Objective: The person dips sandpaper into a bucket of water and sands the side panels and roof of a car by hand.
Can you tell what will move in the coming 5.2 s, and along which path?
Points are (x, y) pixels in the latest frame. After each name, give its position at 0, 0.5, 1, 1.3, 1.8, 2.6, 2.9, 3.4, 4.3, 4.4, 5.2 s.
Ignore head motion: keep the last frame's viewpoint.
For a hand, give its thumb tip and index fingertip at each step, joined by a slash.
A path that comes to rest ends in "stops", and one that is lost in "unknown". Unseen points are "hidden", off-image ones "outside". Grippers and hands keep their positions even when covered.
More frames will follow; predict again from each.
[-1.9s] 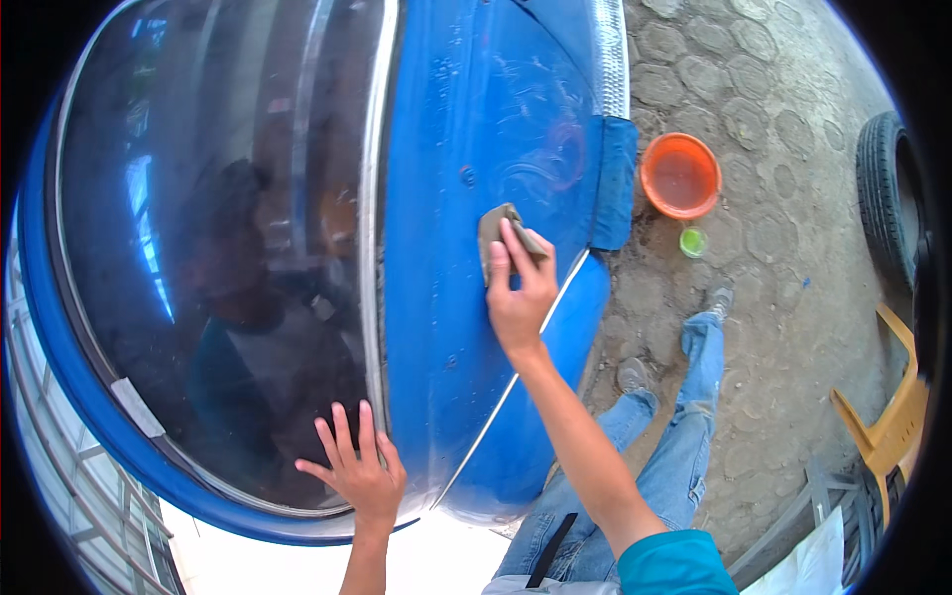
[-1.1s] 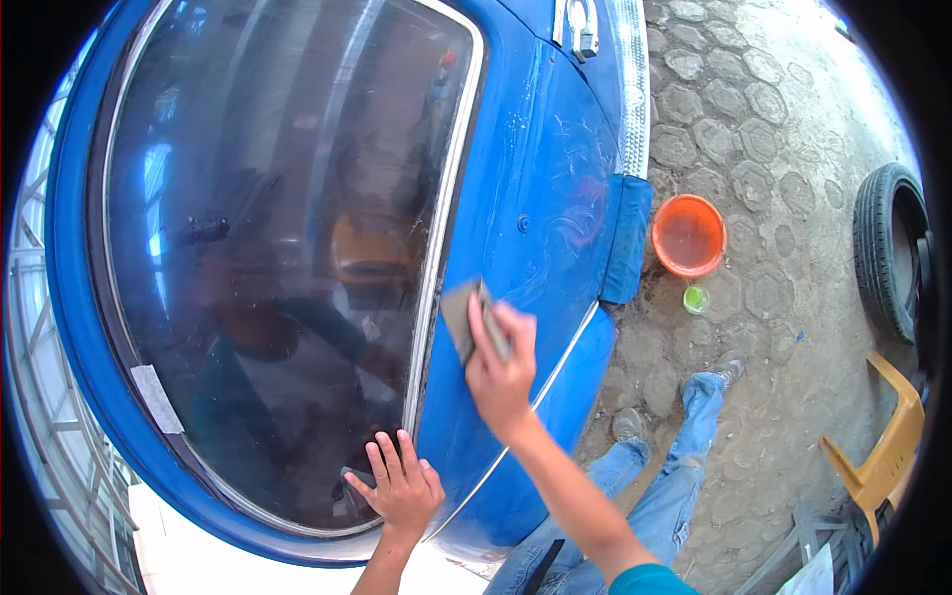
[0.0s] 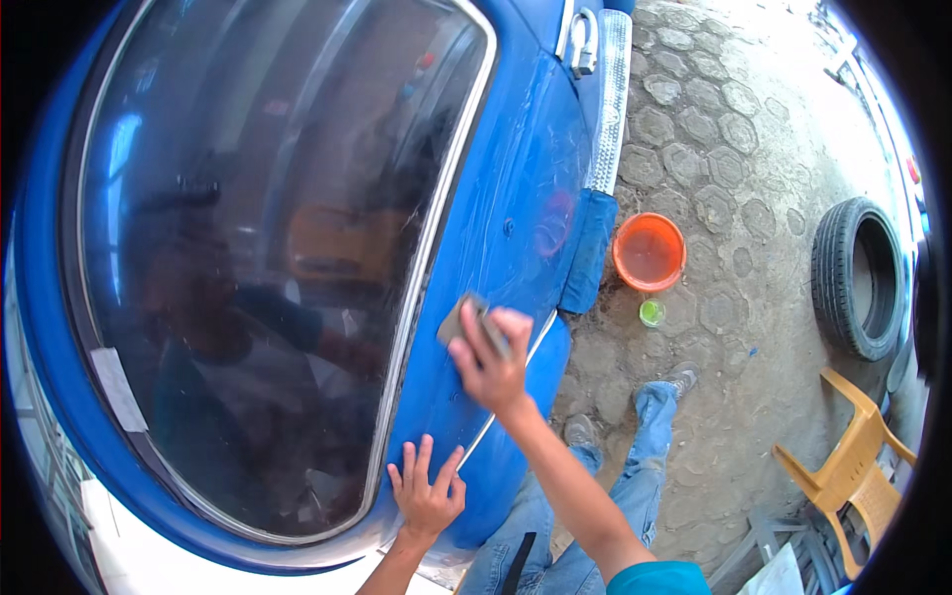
folded gray sandpaper: (470, 323) (536, 272) (534, 271) (489, 321) (472, 327) (461, 307) (485, 272) (490, 238) (522, 154) (544, 98) (525, 92)
left hand: (448, 475)/(451, 450) (558, 540)/(564, 525) (603, 531)/(602, 518) (611, 532)/(607, 522) (641, 514)/(633, 513) (654, 499)/(650, 500) (634, 500)/(613, 501) (643, 424)/(626, 426) (603, 472)/(592, 480) (605, 471)/(593, 479) (612, 468)/(599, 478)
right hand: (462, 334)/(468, 305) (524, 270)/(526, 253) (517, 284)/(512, 269) (484, 315)/(473, 310) (472, 320)/(472, 302) (478, 315)/(449, 307) (487, 289)/(469, 268) (501, 239)/(495, 228) (519, 139)/(521, 128) (532, 106)/(536, 97) (518, 97)/(515, 96)

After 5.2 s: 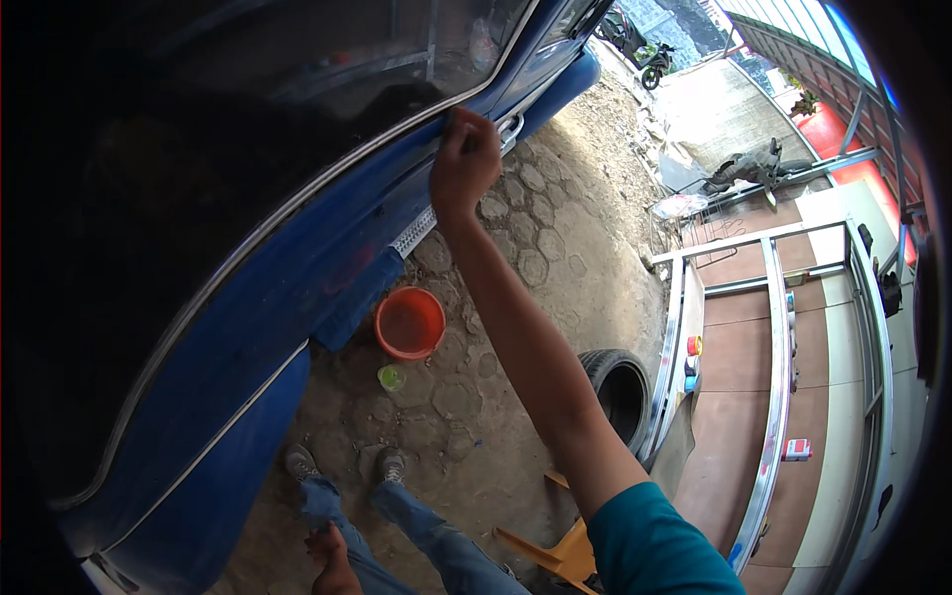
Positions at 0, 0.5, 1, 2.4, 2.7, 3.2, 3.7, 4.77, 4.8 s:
folded gray sandpaper: (451, 126) (428, 139) (490, 116) (428, 155) (364, 209) (292, 291) (284, 296) (176, 466) (173, 449)
left hand: (327, 525)/(313, 533) (329, 512)/(314, 522) (329, 509)/(312, 519) (326, 501)/(300, 516) (328, 517)/(308, 532) (306, 563)/(290, 555) (126, 539)/(110, 544) (128, 514)/(111, 531) (129, 513)/(112, 530)
right hand: (445, 125)/(439, 123) (429, 136)/(437, 128) (490, 114)/(495, 118) (438, 145)/(442, 140) (380, 187)/(387, 176) (309, 262)/(315, 243) (264, 299)/(271, 276) (171, 451)/(167, 436) (165, 444)/(160, 429)

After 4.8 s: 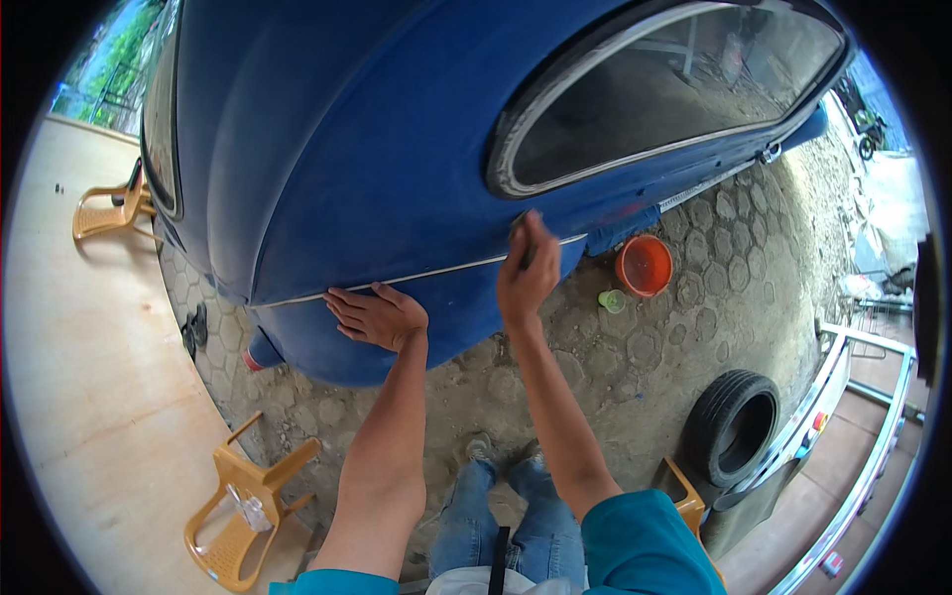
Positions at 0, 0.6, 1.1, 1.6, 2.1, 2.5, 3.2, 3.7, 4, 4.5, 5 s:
folded gray sandpaper: (521, 235) (478, 225) (453, 217) (419, 234) (525, 240) (563, 198) (514, 231) (484, 151) (467, 234) (536, 222) (579, 232)
left hand: (373, 281)/(328, 290) (386, 280)/(340, 286) (390, 276)/(346, 282) (391, 275)/(346, 280) (381, 279)/(341, 282) (372, 278)/(340, 280) (372, 284)/(341, 288) (380, 278)/(350, 283) (382, 283)/(350, 289) (376, 283)/(346, 285) (367, 279)/(338, 286)
right hand: (513, 229)/(521, 216) (482, 224)/(463, 221) (466, 218)/(446, 210) (433, 234)/(410, 227) (512, 231)/(528, 218) (577, 177)/(590, 170) (511, 217)/(528, 206) (471, 152)/(485, 134) (469, 230)/(465, 220) (545, 217)/(551, 207) (572, 225)/(578, 221)

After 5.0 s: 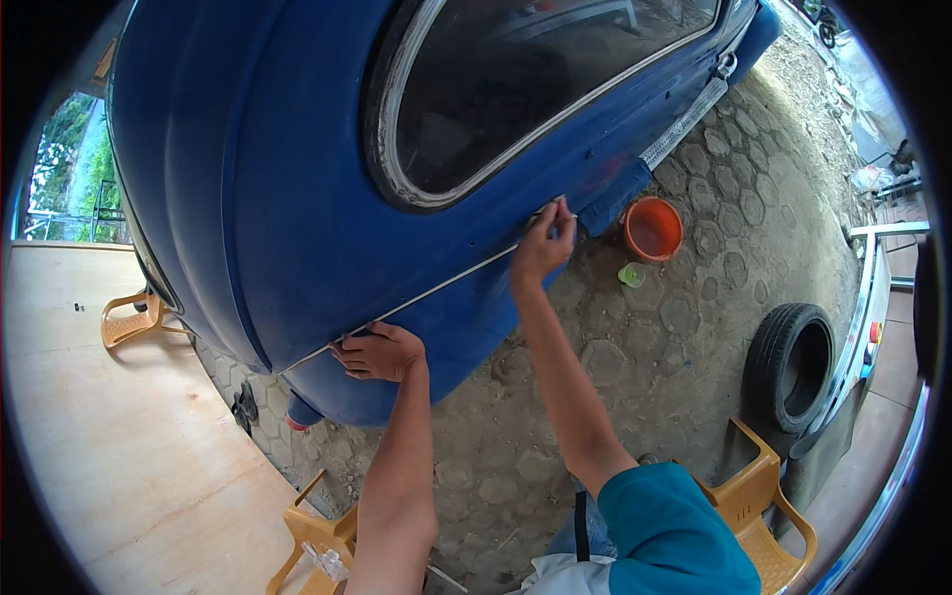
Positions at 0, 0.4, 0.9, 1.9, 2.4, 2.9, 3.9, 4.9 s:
folded gray sandpaper: (547, 217) (530, 228) (498, 264) (495, 258) (493, 254) (491, 255) (437, 255) (360, 46)
left hand: (361, 325)/(339, 338) (358, 326)/(336, 341) (356, 328)/(331, 342) (355, 328)/(333, 343) (360, 324)/(336, 341) (361, 323)/(334, 340) (248, 212)/(181, 194) (305, 86)/(242, 44)
right hand: (537, 213)/(543, 207) (532, 220)/(531, 220) (518, 242)/(512, 244) (511, 245)/(505, 248) (493, 249)/(500, 242) (485, 259)/(517, 240) (442, 266)/(454, 225) (350, 50)/(338, 34)

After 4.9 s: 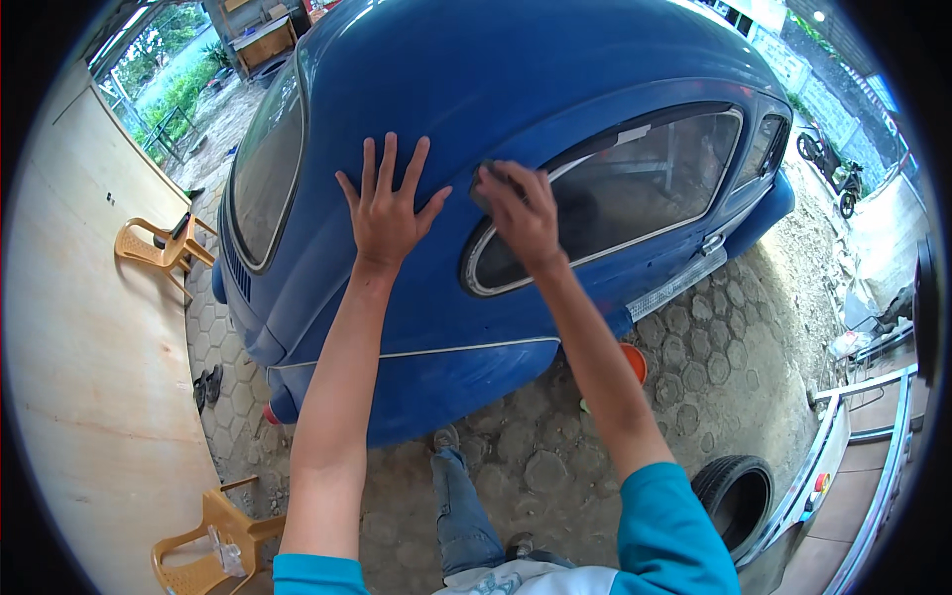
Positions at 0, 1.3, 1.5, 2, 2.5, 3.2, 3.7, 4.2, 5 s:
folded gray sandpaper: (494, 186) (506, 181) (522, 171) (603, 341) (613, 449) (607, 393) (596, 384) (608, 385) (616, 391)
left hand: (449, 186)/(430, 137) (450, 179)/(430, 134) (445, 181)/(427, 138) (495, 329)/(487, 311) (609, 451)/(615, 441) (604, 389)/(609, 385) (601, 379)/(598, 377) (604, 376)/(602, 380) (591, 379)/(590, 382)
right hand: (487, 183)/(487, 173) (520, 150)/(520, 144) (517, 157)/(520, 150) (589, 347)/(597, 341) (608, 451)/(614, 444) (607, 390)/(613, 389) (609, 379)/(615, 378) (616, 380)/(619, 380) (620, 386)/(618, 388)

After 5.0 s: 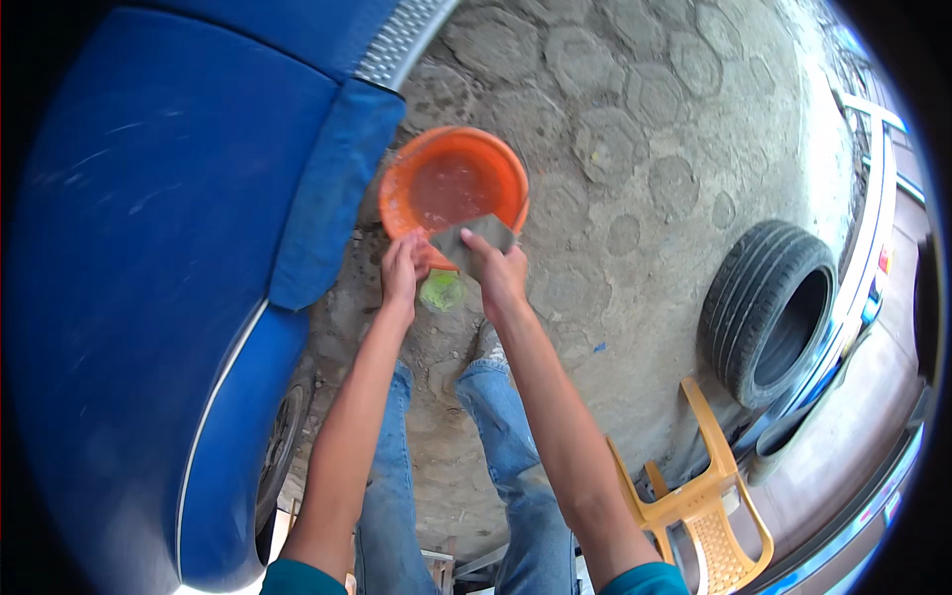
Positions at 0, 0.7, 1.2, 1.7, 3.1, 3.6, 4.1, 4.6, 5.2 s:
folded gray sandpaper: (470, 242) (439, 412) hidden hidden hidden hidden hidden hidden hidden
left hand: (411, 238)/(419, 233) (207, 551)/(225, 553) unknown
right hand: (468, 235)/(475, 224) (452, 423)/(442, 386) unknown

